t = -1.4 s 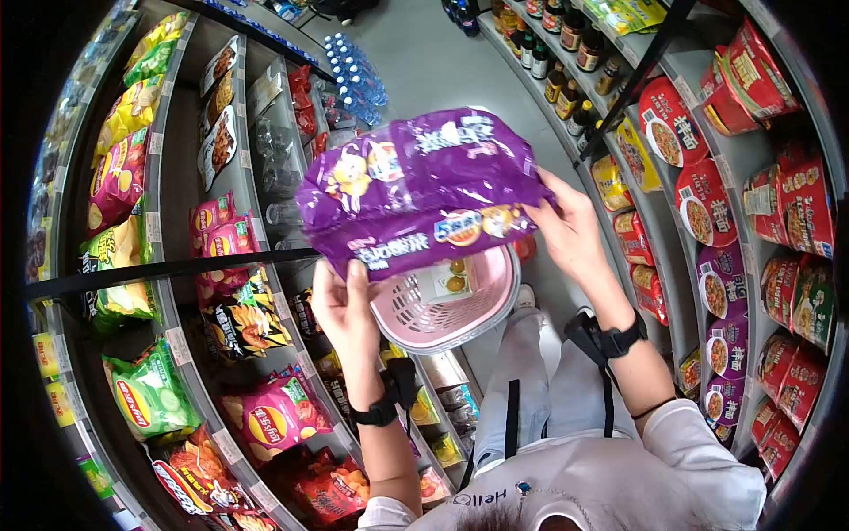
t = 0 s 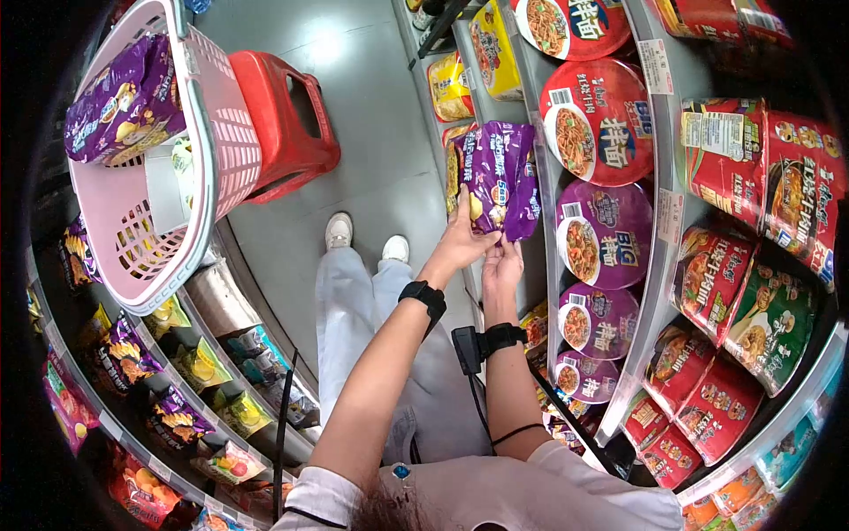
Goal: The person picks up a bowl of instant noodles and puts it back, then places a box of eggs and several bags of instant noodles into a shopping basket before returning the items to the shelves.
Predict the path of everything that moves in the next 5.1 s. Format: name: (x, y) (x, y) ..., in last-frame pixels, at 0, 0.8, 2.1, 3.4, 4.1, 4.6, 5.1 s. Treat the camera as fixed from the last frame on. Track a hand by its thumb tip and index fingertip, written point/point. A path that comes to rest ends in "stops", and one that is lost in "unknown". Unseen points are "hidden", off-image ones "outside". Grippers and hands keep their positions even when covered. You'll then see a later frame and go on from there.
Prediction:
purple instant noodle multipack: (495, 179) (505, 189) (530, 152) hidden hidden hidden hidden
purple instant noodle multipack: (126, 104) (126, 104) (126, 104) (126, 104) (87, 126) (304, 247) (481, 215)
left hand: (495, 234)/(464, 186) (502, 209)/(464, 181) (446, 245)/(445, 228) (63, 217)/(71, 201) unknown
right hand: (506, 236)/(510, 228) (534, 242)/(535, 229) (558, 221)/(554, 207) (115, 221)/(127, 181) (110, 227)/(156, 142) (485, 441)/(501, 265) (493, 267)/(503, 253)

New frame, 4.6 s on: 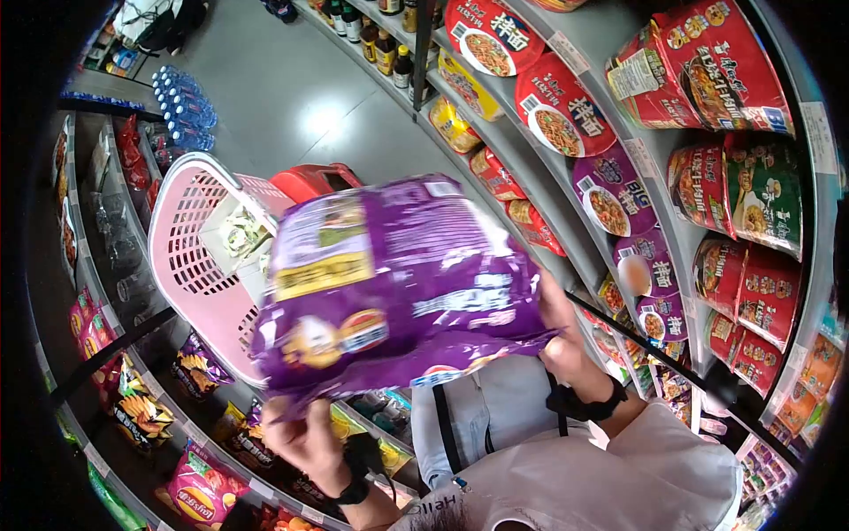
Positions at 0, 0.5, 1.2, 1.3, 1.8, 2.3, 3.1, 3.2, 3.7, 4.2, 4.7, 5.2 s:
purple instant noodle multipack: (402, 285) (518, 221) (533, 177) (536, 174) (536, 169) (531, 160) stops
green and white box of packaged eggs: (255, 276) (255, 276) (255, 276) (255, 276) (255, 276) (255, 276) (255, 276) (255, 276) (265, 288) (246, 303) (292, 364) (558, 374)
left hand: (318, 397)/(296, 388) (492, 220)/(482, 222) (515, 151)/(505, 153) (517, 144)/(510, 142) (526, 153)/(513, 135) (519, 144)/(501, 129) (435, 340)/(426, 329) (382, 368)/(374, 356) (270, 316)/(266, 322) (246, 323)/(247, 327) (281, 428)/(286, 420) (532, 411)/(517, 397)
right hand: (522, 349)/(508, 254) (544, 256)/(548, 242) (568, 208)/(570, 204) (569, 206)/(568, 202) (576, 199)/(567, 194) (565, 189)/(556, 184) (479, 298)/(474, 292) (429, 319)/(422, 310) (290, 342)/(297, 335) (269, 349)/(267, 331) (388, 421)/(387, 321) (607, 386)/(591, 344)

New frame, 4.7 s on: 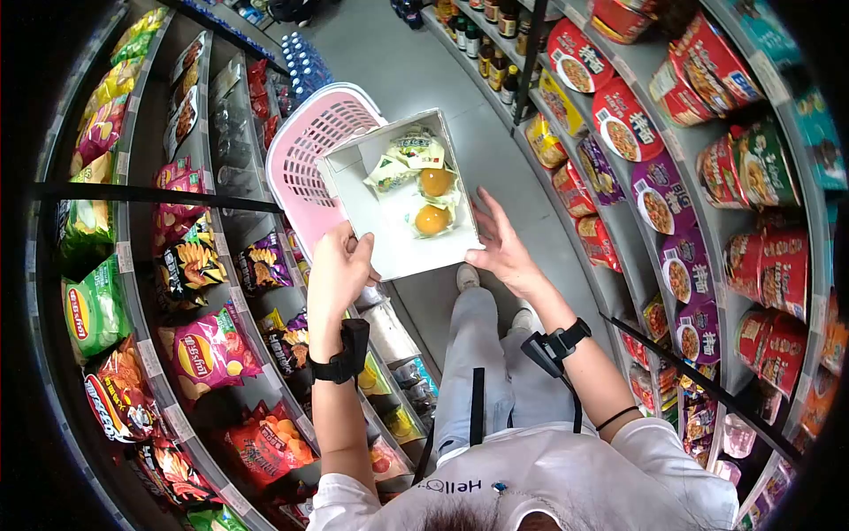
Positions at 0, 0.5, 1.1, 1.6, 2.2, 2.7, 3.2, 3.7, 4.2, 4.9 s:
green and white box of packaged eggs: (405, 195) (595, 295) (590, 291) (583, 274) (613, 248) (614, 244) (626, 227) stops
left hand: (371, 236)/(375, 238) (574, 331)/(562, 319) (550, 310)/(552, 303) (555, 304)/(554, 295) (600, 274)/(590, 261) (610, 276)/(601, 261) (635, 258)/(632, 236) (631, 260)/(628, 243) (480, 290)/(476, 280) (336, 190)/(334, 189)
right hand: (463, 254)/(482, 194) (641, 328)/(631, 295) (631, 278)/(635, 259) (606, 297)/(631, 279) (605, 273)/(625, 266) (619, 270)/(622, 267) (639, 251)/(639, 247) (635, 250)/(635, 251) (535, 260)/(530, 256) (364, 203)/(372, 191)

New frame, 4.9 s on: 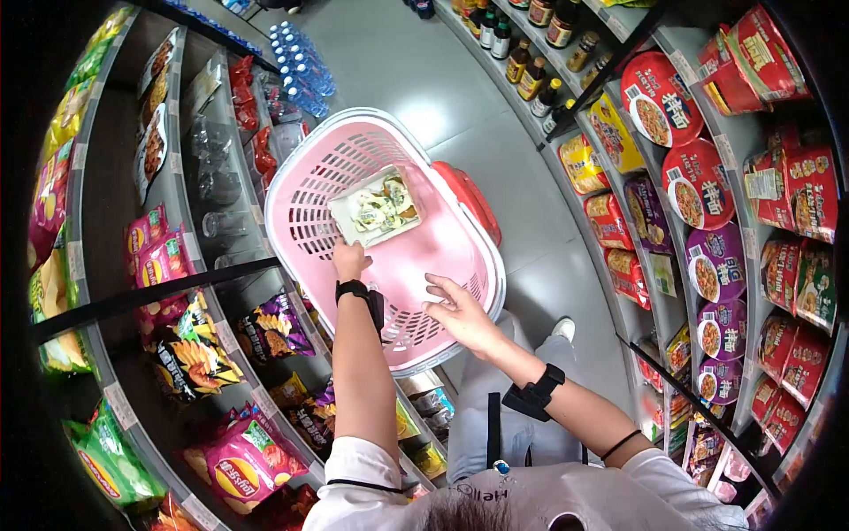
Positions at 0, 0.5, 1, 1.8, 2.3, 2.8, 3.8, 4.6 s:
green and white box of packaged eggs: (377, 208) (368, 235) (576, 425) (664, 361) (674, 320) (661, 312) (675, 319) (675, 319)
left hand: (358, 243)/(354, 239) (333, 274)/(333, 277) (510, 470)/(505, 477) (646, 371)/(646, 346) (663, 343)/(670, 320) (661, 304)/(671, 285) (569, 406)/(573, 374) (394, 354)/(396, 346)
right hand: (424, 306)/(426, 279) (465, 338)/(460, 310) (662, 423)/(647, 387) (647, 389)/(644, 384) (676, 335)/(677, 332) (661, 335)/(666, 322) (627, 399)/(625, 391) (476, 369)/(492, 325)

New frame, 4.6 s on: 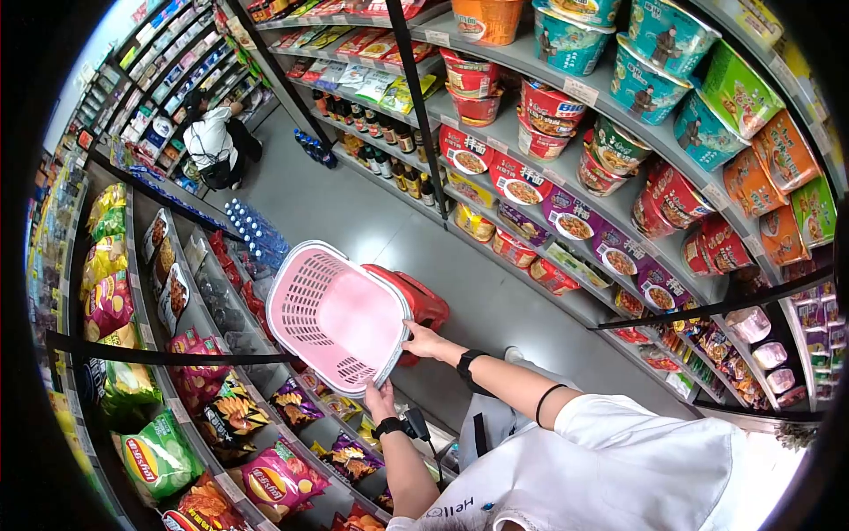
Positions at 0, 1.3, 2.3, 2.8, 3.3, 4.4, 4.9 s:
red instant noodle multipack: (553, 277) (553, 277) (555, 279) (547, 290) (541, 291) (379, 349) (366, 355)
left hand: (368, 379)/(369, 376) (485, 289)/(482, 283) (540, 283)/(536, 263) (539, 298)/(532, 289) (523, 297)/(528, 283) (362, 381)/(364, 381) (360, 369)/(357, 366)
right hand: (401, 346)/(405, 323) (494, 289)/(492, 284) (569, 297)/(571, 297) (555, 315)/(557, 316) (561, 299)/(565, 302) (408, 332)/(405, 323) (394, 335)/(394, 332)

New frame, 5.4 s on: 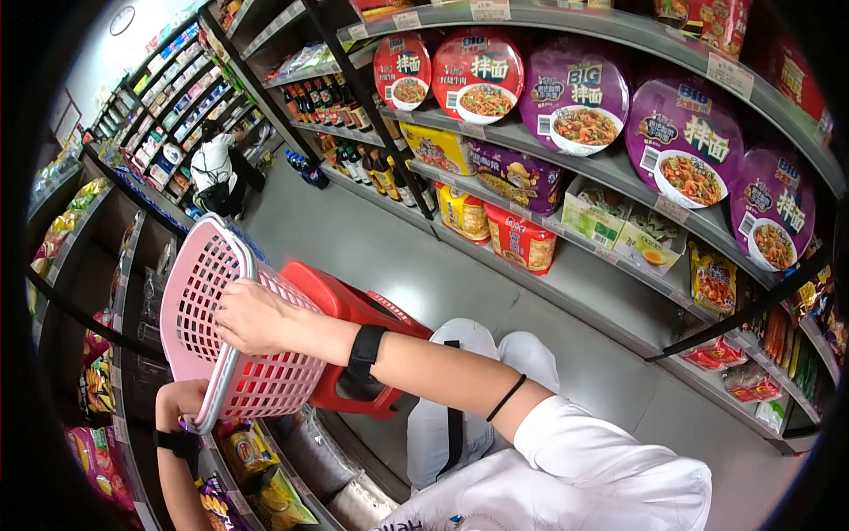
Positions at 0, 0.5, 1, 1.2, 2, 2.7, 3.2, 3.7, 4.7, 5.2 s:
red instant noodle multipack: (263, 376) (267, 347) (267, 347) (267, 347) (267, 347) (267, 347) (267, 347) hidden hidden hidden
red instant noodle multipack: (520, 240) (520, 240) (520, 240) (518, 237) (514, 233) (517, 259) (452, 261) (173, 274) (210, 345) (221, 322)
left hand: (220, 411)/(225, 401) (236, 414)/(232, 383) (479, 271)/(475, 243) (483, 256)/(473, 227) (494, 232)/(484, 201) (489, 265)/(488, 250) (403, 251)/(399, 249) (125, 397)/(105, 377) (208, 382)/(204, 359) (365, 372)/(370, 357)
right hand: (224, 333)/(235, 326) (377, 287)/(366, 272) (536, 256)/(555, 252) (542, 236)/(554, 236) (545, 234)/(552, 231) (533, 298)/(537, 290) (487, 314)/(488, 304) (268, 342)/(269, 342) (216, 329)/(229, 321) (370, 281)/(361, 275)

